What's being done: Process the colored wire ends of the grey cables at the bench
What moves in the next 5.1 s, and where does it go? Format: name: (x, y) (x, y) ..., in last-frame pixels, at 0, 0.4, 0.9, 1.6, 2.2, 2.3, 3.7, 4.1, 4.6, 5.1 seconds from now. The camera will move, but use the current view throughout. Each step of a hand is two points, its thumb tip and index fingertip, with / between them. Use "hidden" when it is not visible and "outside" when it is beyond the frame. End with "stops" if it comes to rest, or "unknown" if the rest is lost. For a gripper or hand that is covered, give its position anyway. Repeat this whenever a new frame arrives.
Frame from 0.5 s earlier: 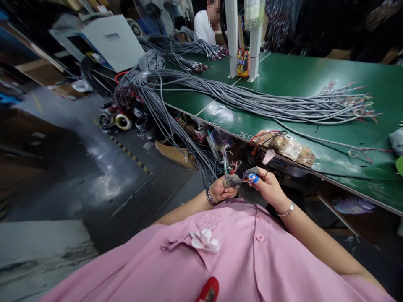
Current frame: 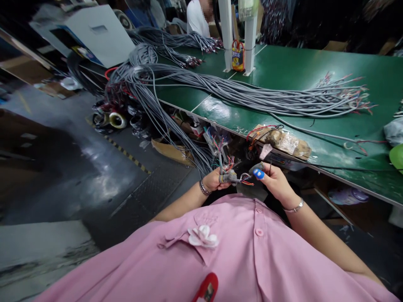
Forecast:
bunch of grey cables with colored wire ends: (225, 173) (220, 167) (223, 172) (233, 174) (234, 156) (236, 155) (236, 169) (235, 173) (232, 168) (240, 156)
left hand: (231, 178)/(230, 182) (226, 170)/(227, 178) (227, 178)/(229, 182) (239, 187)/(237, 186) (244, 162)/(244, 161) (245, 159)/(246, 159) (245, 176)/(245, 177) (244, 179)/(244, 179) (241, 174)/(241, 174) (252, 159)/(250, 160)
right hand: (254, 172)/(252, 175) (250, 174)/(251, 178) (240, 182)/(237, 184) (251, 183)/(255, 192) (275, 150)/(268, 160) (273, 148)/(267, 158) (276, 153)/(265, 162) (267, 166)/(260, 175) (276, 158)/(274, 165) (272, 148)/(270, 156)

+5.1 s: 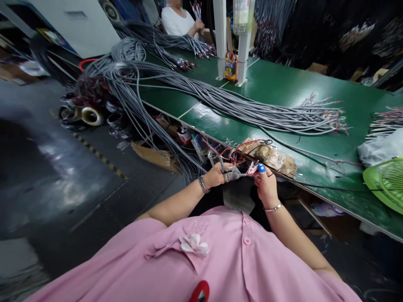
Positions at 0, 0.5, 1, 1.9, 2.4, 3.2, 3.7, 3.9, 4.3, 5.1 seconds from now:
bunch of grey cables with colored wire ends: (228, 173) (231, 173) (226, 182) (230, 194) (222, 190) (227, 195) (230, 198) (226, 199) (220, 195) (231, 179)
left hand: (239, 178)/(238, 177) (242, 179)/(240, 179) (236, 190)/(235, 189) (237, 207)/(240, 205) (231, 197)/(234, 189) (232, 204)/(232, 202) (230, 214)/(233, 210) (225, 214)/(231, 208) (224, 213)/(229, 208) (240, 188)/(242, 182)
right hand: (261, 165)/(258, 173) (261, 161)/(255, 172) (264, 168)/(253, 174) (243, 195)/(242, 194) (250, 190)/(252, 193) (247, 201)/(241, 191) (238, 210)/(241, 209) (244, 204)/(241, 198) (240, 193)/(239, 189) (259, 171)/(255, 179)

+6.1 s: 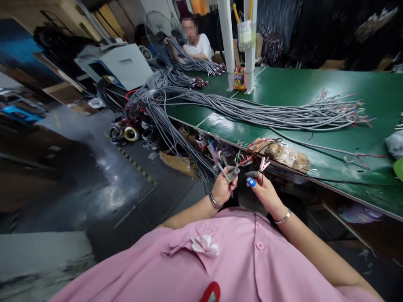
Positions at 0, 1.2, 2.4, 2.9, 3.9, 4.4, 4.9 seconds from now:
bunch of grey cables with colored wire ends: (229, 174) (229, 178) (237, 176) (246, 173) (244, 181) (239, 185) (240, 190)
left hand: (236, 172)/(236, 173) (237, 177)/(236, 179) (245, 176)/(245, 175) (255, 174)/(255, 175) (252, 187)/(252, 187) (248, 191)/(248, 189) (249, 196)/(249, 195)
right hand: (248, 180)/(248, 178) (248, 191)/(246, 187) (269, 166)/(262, 173) (266, 161)/(261, 167) (274, 167)/(265, 172) (273, 176)/(264, 181) (259, 186)/(262, 180)

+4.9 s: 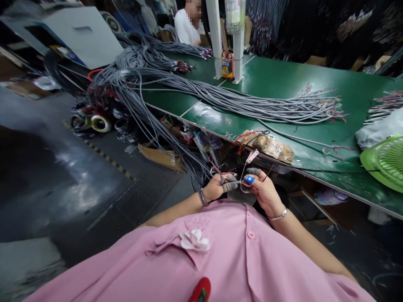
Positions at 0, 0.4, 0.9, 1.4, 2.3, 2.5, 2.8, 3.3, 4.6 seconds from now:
bunch of grey cables with colored wire ends: (228, 182) (225, 176) (228, 165) (234, 164) (226, 182) (223, 186) (219, 191) (222, 188) (235, 162)
left hand: (238, 188)/(237, 187) (234, 176)/(233, 177) (236, 167)/(236, 167) (243, 167)/(241, 168) (234, 186)/(235, 186) (231, 190)/(232, 188) (227, 191)/(227, 199) (229, 190)/(231, 194) (244, 169)/(244, 166)
right hand: (247, 178)/(250, 172) (244, 196)/(240, 194) (259, 154)/(250, 162) (258, 148)/(251, 157) (265, 160)/(254, 165) (263, 162)/(254, 168) (256, 171)/(251, 173) (239, 189)/(237, 188) (254, 151)/(255, 159)

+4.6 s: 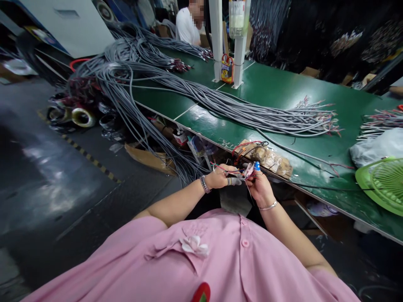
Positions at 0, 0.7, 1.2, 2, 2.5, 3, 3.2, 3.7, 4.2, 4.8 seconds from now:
bunch of grey cables with colored wire ends: (232, 176) (231, 184) (223, 204) (226, 199) (226, 184) (234, 180) (235, 179) (221, 202) (219, 198) (225, 209)
left hand: (241, 185)/(241, 180) (237, 195)/(236, 191) (227, 211)/(228, 206) (230, 207)/(230, 201) (234, 189)/(234, 185) (242, 184)/(241, 182) (242, 185)/(241, 182) (225, 205)/(225, 203) (230, 210)/(233, 207) (230, 217)/(228, 210)
right hand: (253, 165)/(253, 173) (262, 171)/(252, 179) (248, 193)/(248, 207) (239, 190)/(247, 201) (252, 171)/(248, 177) (255, 164)/(249, 172) (259, 164)/(249, 172) (258, 177)/(248, 183) (241, 207)/(240, 199) (235, 219)/(232, 216)

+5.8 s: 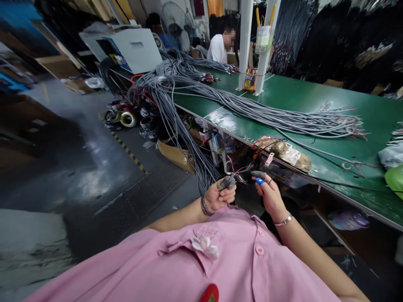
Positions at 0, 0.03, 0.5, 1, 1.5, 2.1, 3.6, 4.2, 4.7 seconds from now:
bunch of grey cables with colored wire ends: (229, 179) (229, 179) (233, 185) (228, 177) (238, 188) (246, 182) (258, 166) (251, 186) (249, 171)
left hand: (231, 184)/(228, 189) (232, 184)/(229, 189) (234, 185)/(232, 197) (229, 178)/(230, 186) (237, 188)/(238, 196) (248, 183)/(250, 184) (261, 166)/(260, 171) (253, 182)/(255, 187) (252, 171)/(249, 173)

